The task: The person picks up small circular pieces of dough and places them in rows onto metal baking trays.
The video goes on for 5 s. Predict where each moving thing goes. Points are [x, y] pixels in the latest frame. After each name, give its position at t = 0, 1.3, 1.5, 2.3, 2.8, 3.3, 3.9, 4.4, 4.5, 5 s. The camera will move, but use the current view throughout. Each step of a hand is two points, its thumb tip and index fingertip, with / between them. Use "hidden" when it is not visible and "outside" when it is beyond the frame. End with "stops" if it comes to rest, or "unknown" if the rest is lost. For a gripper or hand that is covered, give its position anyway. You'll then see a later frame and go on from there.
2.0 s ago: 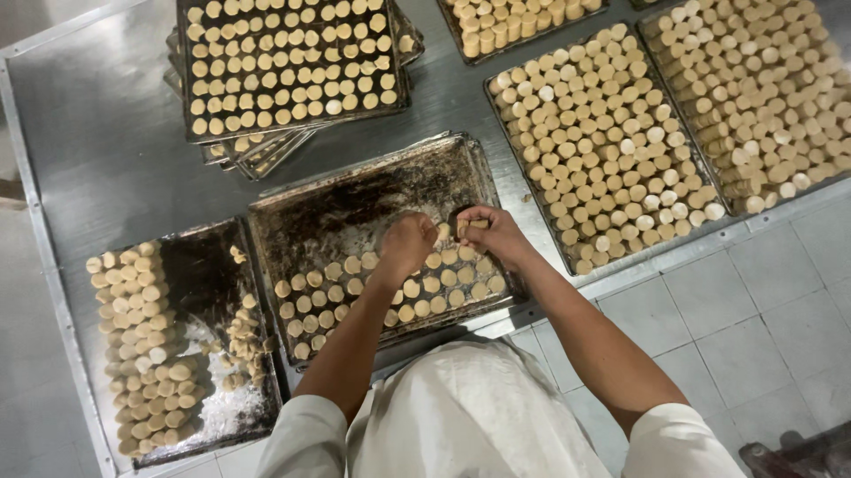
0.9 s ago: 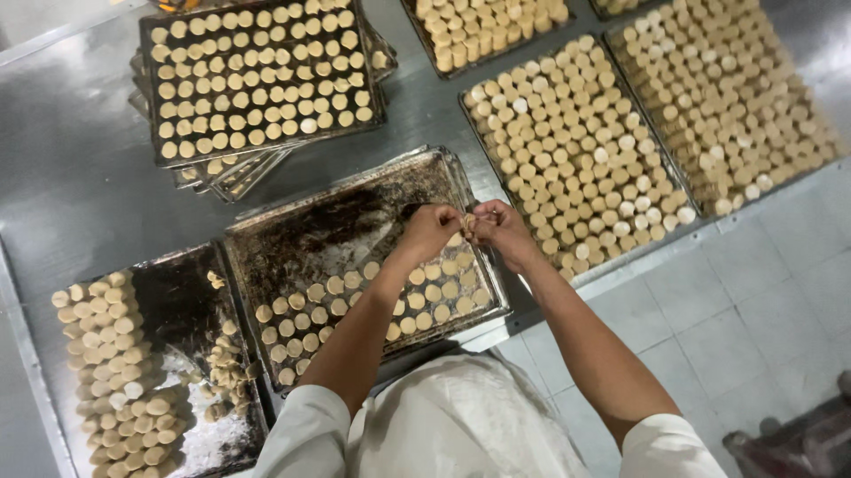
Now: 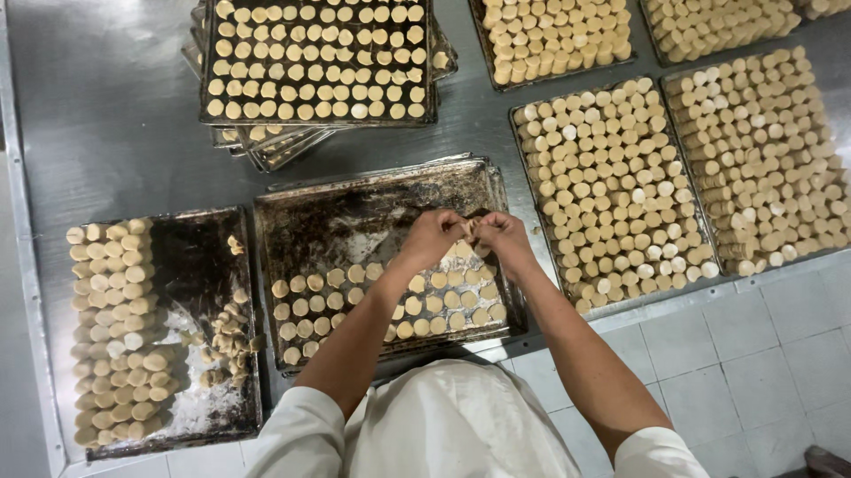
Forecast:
small stack of dough rounds: [471, 230] [443, 236] [442, 231] [438, 247] [420, 255] [411, 254] [393, 257] [379, 260] [374, 262] [354, 269]
left hand: [461, 228]/[459, 228] [420, 231]/[425, 223] [417, 233]/[416, 226] [426, 247]/[424, 248] [413, 253]/[413, 254] [398, 258]/[395, 260] [382, 260]/[380, 258] [363, 262]/[365, 262] [354, 265]/[353, 266] [333, 268]/[333, 271]
right hand: [476, 230]/[479, 230] [451, 240]/[454, 237] [458, 242]/[451, 227] [446, 246]/[441, 235] [424, 255]/[423, 244] [415, 259]/[412, 245] [395, 262]/[394, 251] [383, 262]/[380, 253] [380, 262]/[377, 252] [356, 264]/[357, 263]

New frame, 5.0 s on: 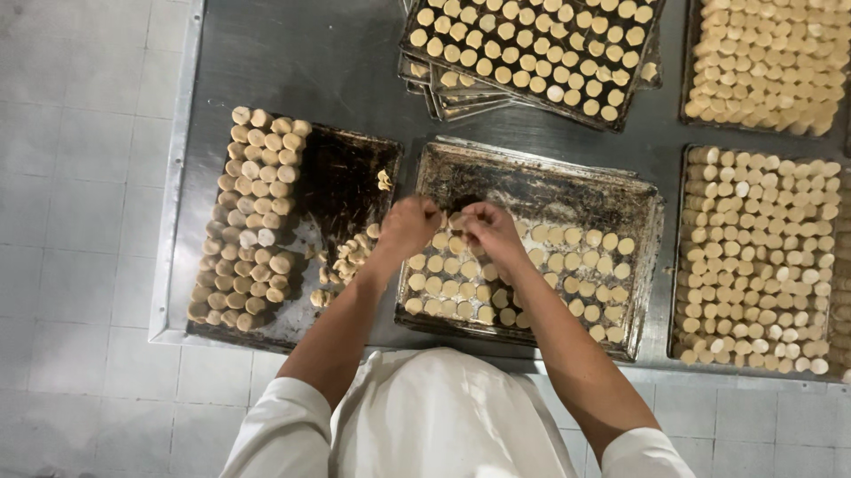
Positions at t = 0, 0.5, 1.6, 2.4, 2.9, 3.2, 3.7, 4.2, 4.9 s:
small stack of dough rounds: [457, 222] [439, 218] [456, 202] [485, 203] [502, 200] [511, 198] [530, 198] [545, 194] hidden
left hand: [437, 215]/[434, 218] [409, 210]/[408, 210] [436, 197]/[424, 199] [464, 198]/[461, 199] [479, 197]/[470, 200] [510, 197]/[504, 196] [532, 196]/[525, 197] [526, 191]/[525, 193] [522, 190]/[529, 172]
right hand: [462, 218]/[461, 218] [446, 217]/[445, 211] [454, 204]/[451, 193] [486, 204]/[496, 206] [501, 208]/[510, 207] [513, 206]/[519, 206] [529, 202]/[531, 205] [547, 197]/[549, 199] [562, 198]/[567, 183]

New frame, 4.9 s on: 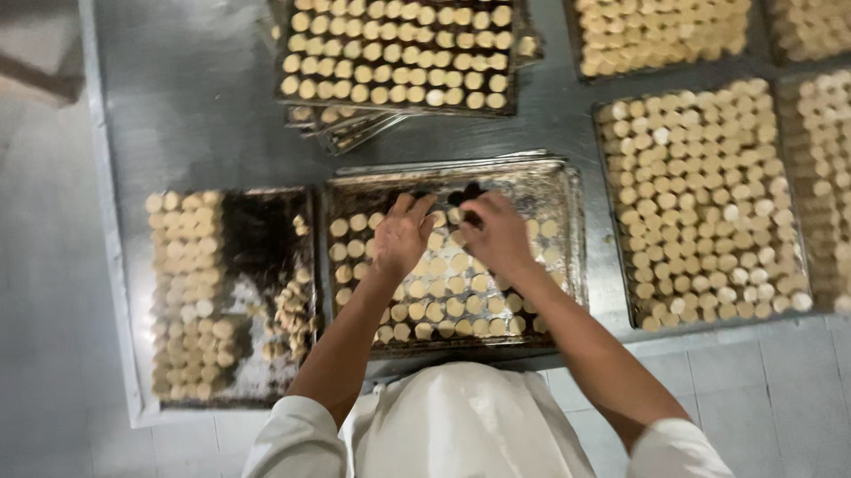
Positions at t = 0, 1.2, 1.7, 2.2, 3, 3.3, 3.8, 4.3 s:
small stack of dough rounds: hidden hidden [220, 341] [213, 377] [393, 251] [461, 214] [521, 182] [522, 182]
left hand: [430, 220]/[432, 201] [210, 430]/[200, 411] [208, 443]/[200, 427] [203, 440]/[193, 425] [378, 259]/[377, 250] [448, 212]/[448, 214] [484, 178]/[475, 181] [497, 179]/[489, 184]
right hand: [461, 224]/[463, 207] [184, 368]/[166, 352] [223, 347]/[207, 336] [233, 378]/[199, 374] [395, 247]/[395, 234] [463, 214]/[462, 208] [520, 188]/[516, 171] [521, 184]/[517, 177]

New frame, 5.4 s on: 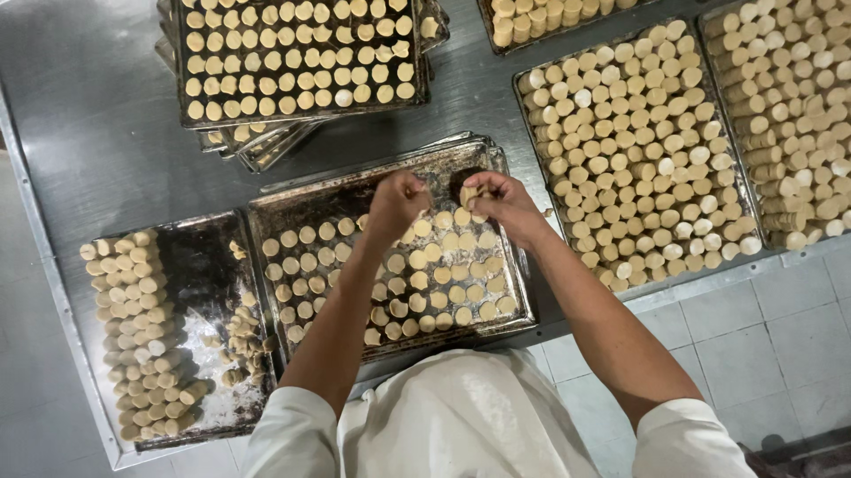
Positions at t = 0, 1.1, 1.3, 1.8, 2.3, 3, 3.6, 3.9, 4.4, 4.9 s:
small stack of dough rounds: [471, 197] [485, 196] [482, 188] [484, 191] [476, 186] [456, 187] [440, 194] [447, 198] [445, 204] [437, 199]
left hand: [429, 195]/[423, 197] [460, 196]/[456, 197] [470, 196]/[465, 196] [476, 191]/[473, 195] [470, 185]/[463, 185] [447, 189]/[443, 185] [429, 194]/[425, 195] [441, 206]/[442, 206] [422, 199]/[420, 205] [427, 204]/[428, 209]
right hand: [468, 204]/[465, 186] [482, 202]/[479, 185] [479, 201]/[478, 184] [485, 194]/[490, 194] [482, 187]/[482, 187] [461, 188]/[459, 191] [452, 200]/[439, 182] [446, 193]/[440, 177] [444, 207]/[442, 204] [438, 200]/[439, 209]

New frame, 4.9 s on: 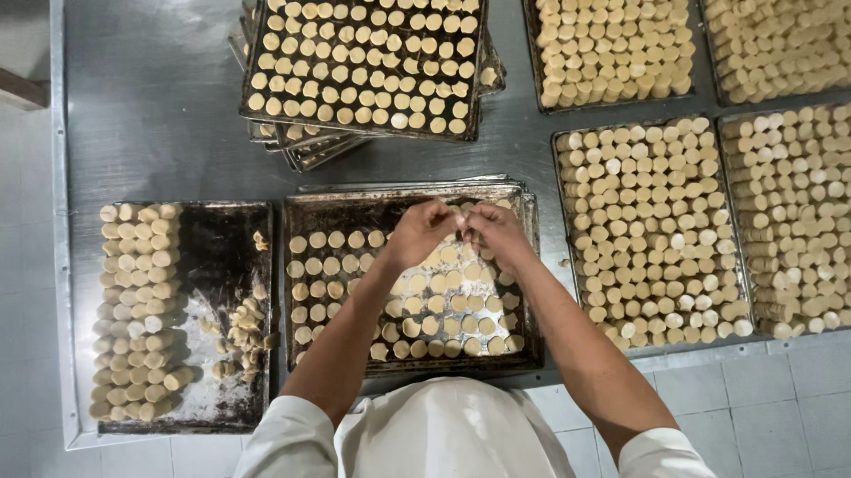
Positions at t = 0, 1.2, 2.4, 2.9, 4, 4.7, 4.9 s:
small stack of dough rounds: [464, 216] [427, 216] [377, 231] [378, 223] [356, 229] [342, 227] [335, 229]
left hand: [456, 218]/[454, 224] [389, 208]/[389, 212] [365, 227]/[365, 225] [353, 231]/[347, 219] [337, 230]/[341, 228] [326, 232]/[324, 236] [318, 231]/[323, 233]
right hand: [463, 218]/[463, 226] [423, 216]/[424, 208] [380, 227]/[378, 219] [380, 229]/[379, 215] [366, 229]/[373, 222] [354, 228]/[355, 230] [347, 228]/[347, 230]

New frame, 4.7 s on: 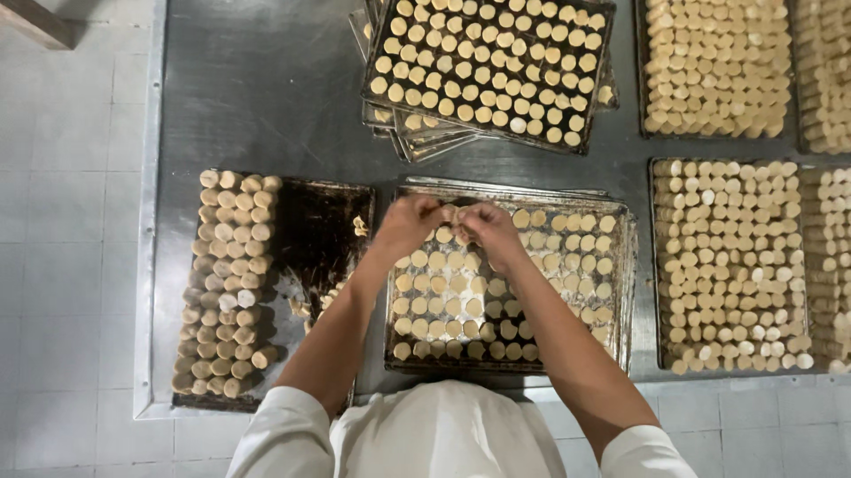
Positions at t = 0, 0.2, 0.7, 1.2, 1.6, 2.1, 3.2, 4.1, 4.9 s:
metal baking tray with rows of dough rounds: [508, 281] [508, 281] [508, 281] [508, 281] [508, 281] [500, 265] [502, 34] outside outside
single dough round: hidden hidden hidden hidden hidden hidden hidden [485, 201] [521, 177]
left hand: [441, 218]/[434, 221] [435, 215]/[436, 219] [419, 196]/[425, 200] [374, 193]/[377, 202] [331, 270]/[330, 268] [379, 284]/[371, 277] [374, 96]/[371, 71] [400, 36]/[406, 23] [394, 177]/[385, 189]
right hand: [463, 217]/[463, 220] [458, 216]/[456, 218] [456, 207]/[453, 212] [430, 199]/[433, 198] [482, 245]/[479, 238] [613, 272]/[615, 268] [634, 57]/[626, 61] [484, 200]/[480, 193] [525, 179]/[529, 180]

